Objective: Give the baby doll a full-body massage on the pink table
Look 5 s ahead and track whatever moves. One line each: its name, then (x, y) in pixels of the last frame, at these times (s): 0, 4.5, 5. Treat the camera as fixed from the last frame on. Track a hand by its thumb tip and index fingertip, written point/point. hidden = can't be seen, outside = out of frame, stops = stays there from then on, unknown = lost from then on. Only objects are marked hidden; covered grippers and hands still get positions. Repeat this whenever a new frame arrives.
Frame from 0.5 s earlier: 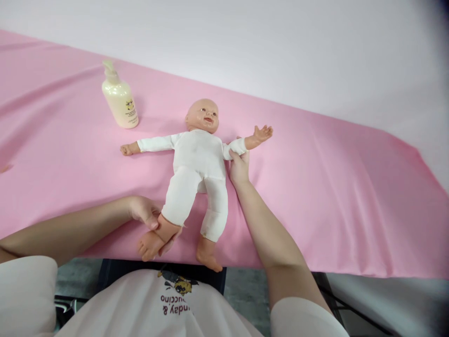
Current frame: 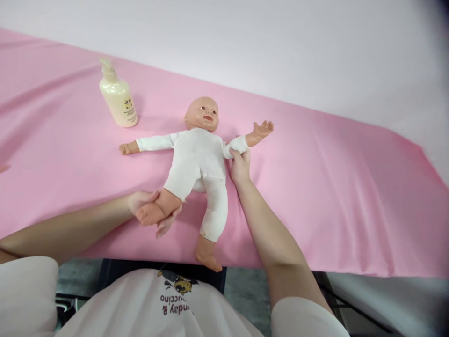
right hand: (229, 148)/(232, 144) (209, 165)/(207, 153) unknown

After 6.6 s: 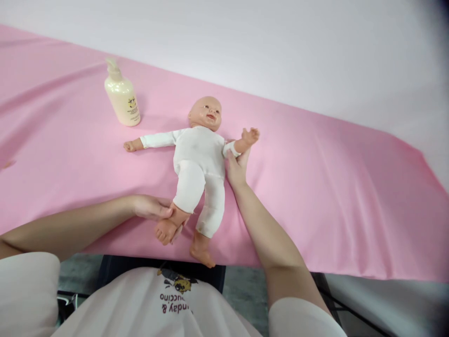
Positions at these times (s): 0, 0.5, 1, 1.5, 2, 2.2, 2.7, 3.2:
left hand: (173, 210)/(183, 231) (171, 223)/(172, 246) (174, 175)/(180, 208) (173, 179)/(183, 207) (159, 243)/(175, 251) (157, 246)/(176, 253) (175, 194)/(182, 211) (178, 179)/(185, 198)

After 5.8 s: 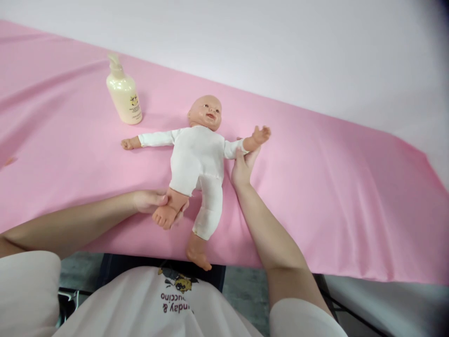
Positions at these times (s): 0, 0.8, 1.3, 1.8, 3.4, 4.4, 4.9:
right hand: (238, 148)/(252, 133) (234, 150)/(250, 132) (212, 163)/(212, 150) (249, 144)/(263, 132) (248, 142)/(242, 132) (237, 143)/(234, 131) (246, 138)/(233, 131)

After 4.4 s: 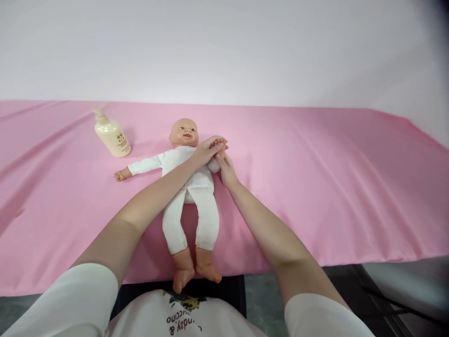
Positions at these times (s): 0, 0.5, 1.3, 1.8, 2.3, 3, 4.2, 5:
left hand: (226, 143)/(226, 142) (224, 139)/(226, 146) (227, 146)/(228, 145) (226, 147)/(229, 142) (223, 143)/(227, 145) (225, 151)/(230, 146) (217, 156)/(229, 149) (228, 152)/(234, 155)
right hand: (216, 154)/(213, 144) (224, 147)/(213, 144) (228, 147)/(214, 142) (216, 154)/(212, 145) unknown

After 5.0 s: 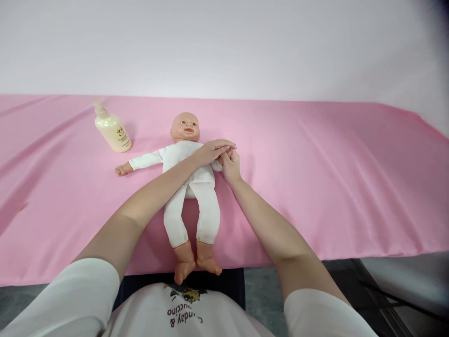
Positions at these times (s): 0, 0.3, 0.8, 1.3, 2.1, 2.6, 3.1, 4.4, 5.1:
right hand: (221, 147)/(218, 153) (228, 145)/(217, 147) (230, 146)/(218, 144) (238, 146)/(219, 145) (234, 146)/(220, 144) (225, 144)/(221, 147) (223, 147)/(223, 147) (233, 146)/(220, 147) (230, 146)/(220, 149)

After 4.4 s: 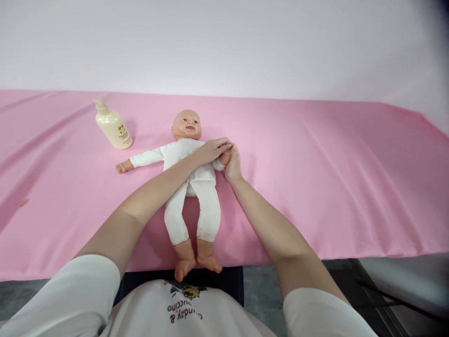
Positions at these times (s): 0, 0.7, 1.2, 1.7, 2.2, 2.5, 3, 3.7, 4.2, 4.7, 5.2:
left hand: (231, 145)/(232, 150) (230, 142)/(230, 151) (231, 146)/(231, 151) (231, 147)/(231, 151) (233, 146)/(231, 152) (234, 151)/(231, 151) (231, 144)/(232, 151) (233, 150)/(231, 150) (235, 152)/(232, 151) (231, 146)/(231, 152) (232, 141)/(219, 150)

